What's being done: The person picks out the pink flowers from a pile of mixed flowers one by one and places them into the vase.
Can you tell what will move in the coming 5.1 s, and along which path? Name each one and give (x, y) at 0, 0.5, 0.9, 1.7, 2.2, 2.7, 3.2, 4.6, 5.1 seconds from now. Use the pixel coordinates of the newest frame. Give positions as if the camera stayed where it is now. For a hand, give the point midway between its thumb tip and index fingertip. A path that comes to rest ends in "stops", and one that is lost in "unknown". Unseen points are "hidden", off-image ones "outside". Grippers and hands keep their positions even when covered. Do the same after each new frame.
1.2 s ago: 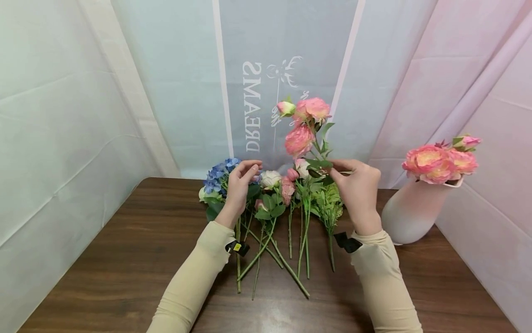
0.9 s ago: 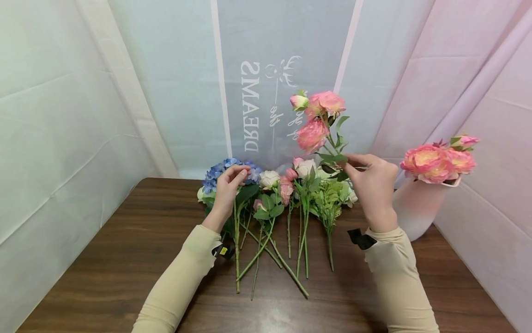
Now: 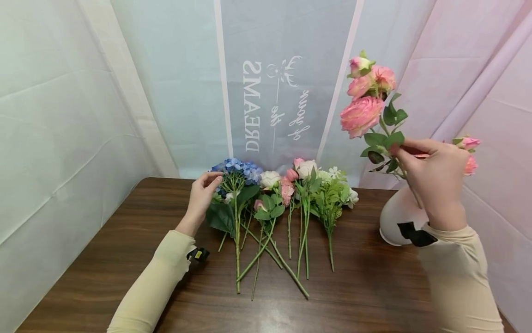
pink peony stem with two blooms and a bud: (376, 112) (404, 93) (418, 75) (428, 50) (436, 49) (436, 65) (425, 79) (417, 110) (420, 115)
left hand: (223, 175) (215, 178) (210, 179) (197, 182) (191, 186) (187, 190) (183, 192) (161, 195) (162, 195)
right hand: (402, 140) (429, 124) (441, 107) (450, 76) (458, 73) (455, 90) (447, 108) (439, 136) (444, 140)

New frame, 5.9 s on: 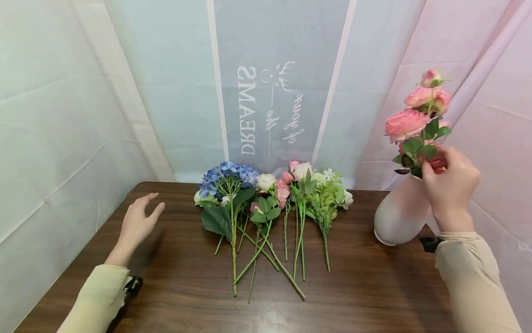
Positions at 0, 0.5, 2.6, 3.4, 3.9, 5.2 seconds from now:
pink peony stem with two blooms and a bud: (417, 126) (411, 129) (392, 136) (394, 142) stops
left hand: (160, 200) (162, 201) (161, 198) (177, 188) (199, 179) (248, 169)
right hand: (439, 153) (439, 155) (421, 151) (435, 142) (455, 137) (349, 166)

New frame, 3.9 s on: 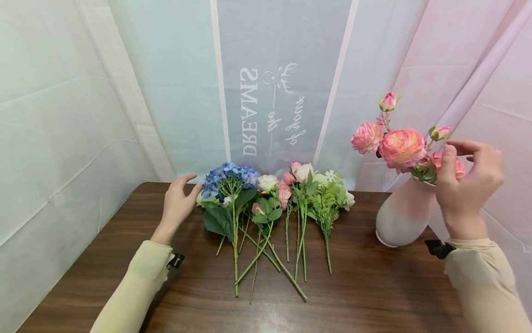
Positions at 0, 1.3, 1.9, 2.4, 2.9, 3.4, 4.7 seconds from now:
single light pink rose: (258, 228) (258, 228) (258, 228) (258, 228) (258, 228) (258, 228) (261, 217)
left hand: (201, 180) (250, 171) (264, 191) (260, 207) (262, 211) (265, 217) (266, 208)
right hand: (458, 141) (350, 169) (338, 175) (336, 181) stops

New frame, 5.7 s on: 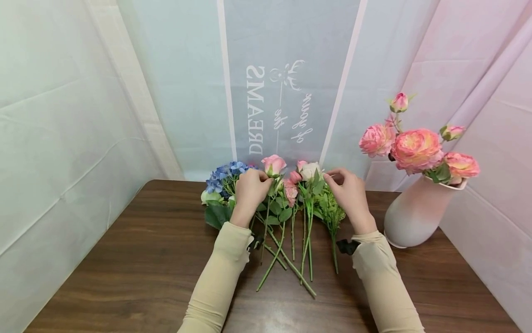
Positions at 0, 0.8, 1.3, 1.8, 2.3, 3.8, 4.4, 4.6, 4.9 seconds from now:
single light pink rose: (269, 188) (266, 168) (270, 165) (280, 167) (288, 168) (356, 159) (380, 147) (395, 132) (418, 114)
left hand: (277, 182) (273, 163) (280, 159) (291, 160) (295, 162) (245, 163) (228, 163) (226, 163) (223, 163)
right hand: (331, 175) (317, 166) (303, 166) (302, 173) (307, 175) (369, 164) (392, 154) (409, 142) (432, 126)

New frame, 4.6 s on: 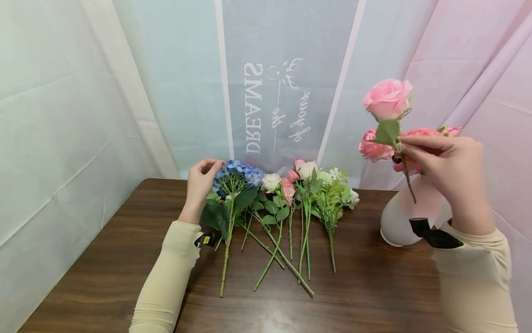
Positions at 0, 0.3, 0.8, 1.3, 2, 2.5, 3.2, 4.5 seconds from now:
single light pink rose: (395, 132) (418, 114) (456, 98) (472, 93) (469, 107) (475, 117) (468, 132) (464, 147)
left hand: (224, 162) (221, 162) (212, 164) (203, 169) (188, 176) (183, 178) (181, 181) (162, 194)
right hand: (408, 142) (432, 126) (468, 106) (483, 99) (475, 116) (477, 129) (473, 147) (472, 162)

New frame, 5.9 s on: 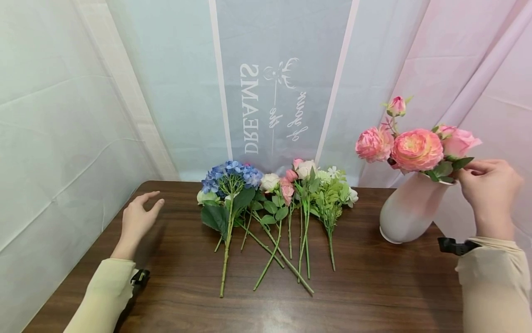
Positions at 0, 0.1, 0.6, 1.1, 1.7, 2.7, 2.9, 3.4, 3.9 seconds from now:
right hand: (471, 164) (471, 165) (468, 171) (492, 156) (458, 156) (391, 169) (378, 168) (355, 164) (337, 165)

